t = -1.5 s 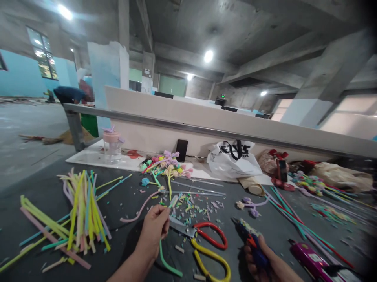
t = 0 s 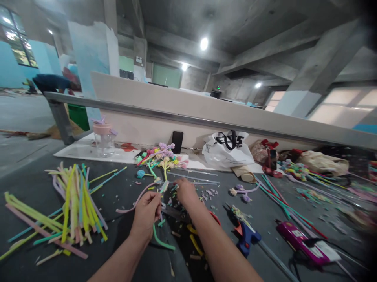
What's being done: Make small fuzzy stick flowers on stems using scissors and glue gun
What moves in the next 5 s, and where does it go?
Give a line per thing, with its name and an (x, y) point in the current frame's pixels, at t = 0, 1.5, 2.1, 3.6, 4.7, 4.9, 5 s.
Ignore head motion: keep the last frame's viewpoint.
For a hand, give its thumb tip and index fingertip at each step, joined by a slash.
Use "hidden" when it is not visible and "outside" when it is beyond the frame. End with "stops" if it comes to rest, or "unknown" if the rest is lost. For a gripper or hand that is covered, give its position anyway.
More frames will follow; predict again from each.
green fuzzy stick stem with flower bud: (154, 226) (154, 227) (155, 228) (157, 237) stops
small lilac fuzzy petal piece: hidden (175, 202) (173, 197) stops
left hand: (162, 194)/(159, 202) (164, 194)/(161, 202) (165, 195)/(162, 200) (168, 202)/(170, 204) stops
right hand: (175, 188)/(176, 186) (173, 199)/(169, 197) (175, 194)/(178, 194) (180, 193)/(179, 194) (181, 191)/(179, 191) stops

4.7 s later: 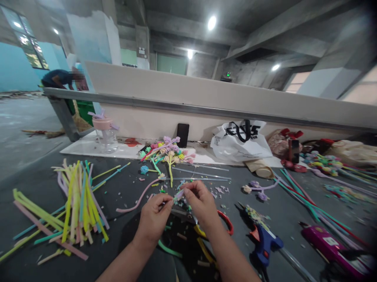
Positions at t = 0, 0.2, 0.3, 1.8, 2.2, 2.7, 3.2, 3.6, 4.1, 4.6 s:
left hand: (172, 202)/(174, 204) (172, 202)/(175, 204) (172, 201)/(174, 204) (175, 204)/(177, 199) (172, 201)/(175, 195) (175, 201)/(177, 200) (174, 200)/(174, 201) (174, 195)/(172, 203) stops
right hand: (186, 189)/(184, 190) (188, 187)/(185, 188) (186, 188)/(185, 187) (183, 198)/(181, 194) (184, 197)/(182, 192) (183, 199)/(180, 194) (181, 197)/(179, 192) (181, 195)/(179, 187) (179, 200)/(177, 194) (179, 199)/(178, 196)

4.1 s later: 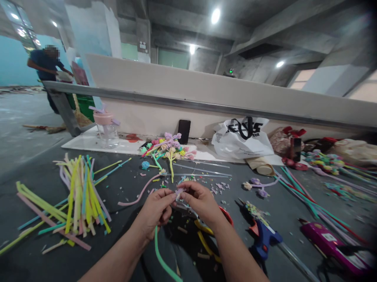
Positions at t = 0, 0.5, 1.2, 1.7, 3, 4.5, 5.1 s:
green fuzzy stick stem with flower bud: (156, 236) (156, 236) (156, 237) (158, 237) (162, 210) (179, 191) (182, 203)
small lilac fuzzy petal piece: (178, 193) (179, 193) (179, 192) (178, 194) (164, 172) hidden hidden
left hand: (178, 192)/(174, 201) (180, 194)/(175, 199) (179, 192)/(175, 197) (179, 195)/(175, 198) (165, 181)/(163, 185) (194, 176)/(187, 180) (180, 173)/(177, 179)
right hand: (181, 194)/(178, 188) (180, 194)/(179, 191) (184, 191)/(181, 185) (181, 193)/(182, 191) (167, 213)/(165, 213) (184, 184)/(182, 181) (188, 184)/(184, 186)

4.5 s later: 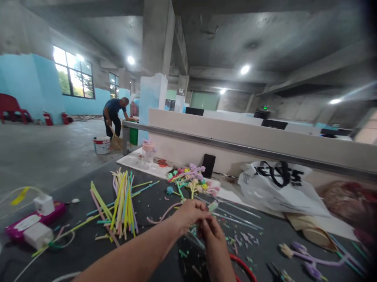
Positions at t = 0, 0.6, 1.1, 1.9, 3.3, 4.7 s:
blue hot glue gun: (286, 277) (286, 277) (286, 277) (286, 277) outside outside
green fuzzy stick stem with flower bud: (196, 224) (198, 237) (180, 237) (193, 231) (167, 255) (173, 273)
small lilac fuzzy petal piece: hidden hidden (195, 211) (202, 224) (199, 225) (210, 244)
left hand: (212, 213)/(205, 215) (199, 206)/(196, 212) (194, 217)/(191, 227) (190, 229)/(189, 240) (198, 232)/(190, 242) (204, 250)/(198, 258)
right hand: (202, 218)/(200, 215) (206, 219)/(201, 220) (189, 225)/(184, 230) (199, 226)/(200, 218) outside outside

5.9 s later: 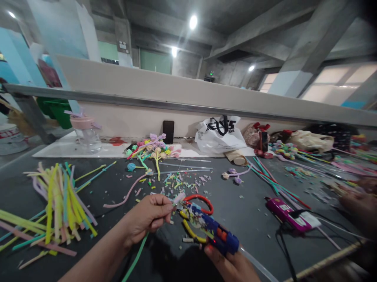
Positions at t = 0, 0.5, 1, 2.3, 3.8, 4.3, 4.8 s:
blue hot glue gun: (214, 228) (215, 227) hidden (211, 222) (219, 219) (216, 222) (216, 221)

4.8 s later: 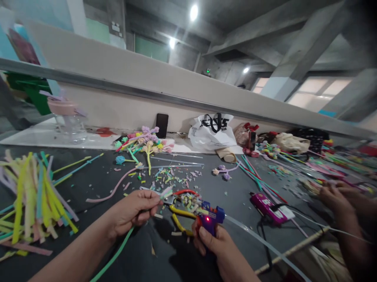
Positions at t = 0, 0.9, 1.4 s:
blue hot glue gun: (206, 215) (201, 176) (202, 168)
green fuzzy stick stem with flower bud: (130, 233) (190, 236) (171, 241)
small lilac fuzzy petal piece: (167, 190) (179, 192) (174, 177)
left hand: (163, 199)/(159, 206) (209, 206)/(210, 212) (196, 192)/(190, 190)
right hand: (200, 226)/(196, 233) (200, 188)/(201, 187) (207, 181)/(210, 175)

